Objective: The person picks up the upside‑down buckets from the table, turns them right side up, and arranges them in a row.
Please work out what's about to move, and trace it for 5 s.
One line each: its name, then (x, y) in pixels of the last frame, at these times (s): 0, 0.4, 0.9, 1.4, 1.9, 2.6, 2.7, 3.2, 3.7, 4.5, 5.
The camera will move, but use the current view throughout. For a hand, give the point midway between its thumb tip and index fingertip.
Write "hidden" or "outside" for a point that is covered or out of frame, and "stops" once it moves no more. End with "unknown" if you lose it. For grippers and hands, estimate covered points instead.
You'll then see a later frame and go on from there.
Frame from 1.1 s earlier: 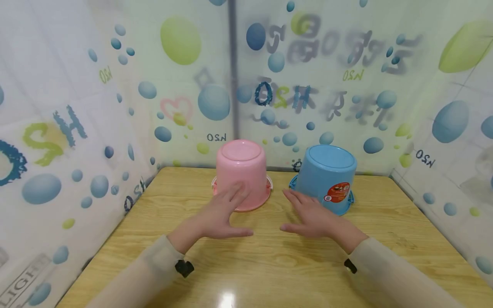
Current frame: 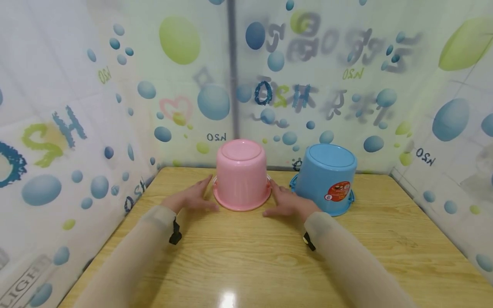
pink plastic bucket: (241, 175) (241, 175) (242, 175) (242, 170) (242, 167) (242, 161) (243, 159) (242, 148) (242, 148) (245, 167) (244, 169)
left hand: (211, 189) (212, 187) (216, 187) (215, 182) (214, 180) (213, 176) (213, 175) (212, 170) stops
right hand: (262, 194) (260, 191) (259, 191) (259, 185) (260, 182) (262, 180) (263, 180) (263, 175) (267, 169) stops

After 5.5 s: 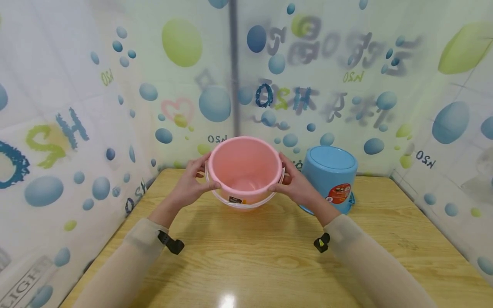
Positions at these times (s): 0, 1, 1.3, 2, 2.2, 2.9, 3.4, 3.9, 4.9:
pink plastic bucket: (245, 172) (242, 176) (240, 174) (237, 169) stops
left hand: (213, 168) (211, 163) (210, 160) (208, 156) (208, 155) (204, 153) (208, 148) (244, 166) (287, 208)
right hand: (270, 168) (268, 159) (265, 156) (262, 151) (262, 151) (262, 149) (267, 155) (281, 180) (336, 209)

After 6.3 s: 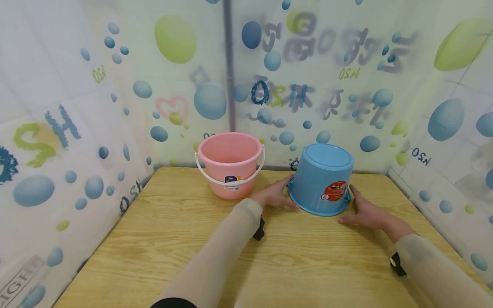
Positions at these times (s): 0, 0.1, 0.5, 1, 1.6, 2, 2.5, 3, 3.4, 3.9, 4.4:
blue plastic bucket: (322, 180) (322, 180) (323, 180) (323, 172) (321, 166) (317, 163) (317, 159) (316, 172) (316, 172) (316, 177) (315, 185)
left hand: (292, 189) (292, 189) (294, 190) (293, 183) (289, 178) (286, 174) (285, 173) (281, 170) (280, 172) (281, 168) (283, 169)
right hand: (341, 201) (341, 201) (339, 197) (343, 190) (345, 188) (344, 184) (346, 178) (343, 176) (347, 178) stops

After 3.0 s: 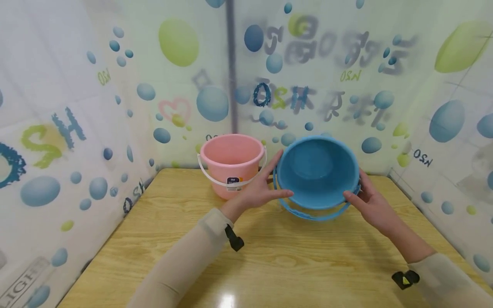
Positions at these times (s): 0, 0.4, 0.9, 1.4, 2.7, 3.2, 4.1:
blue plastic bucket: (318, 173) (319, 173) (319, 177) (318, 185) (317, 181) (316, 179) (314, 174)
left hand: (283, 171) (282, 173) (284, 169) (285, 170) (286, 161) (287, 158) (286, 154)
right hand: (344, 177) (349, 179) (349, 177) (349, 178) (346, 169) (345, 166) (343, 163)

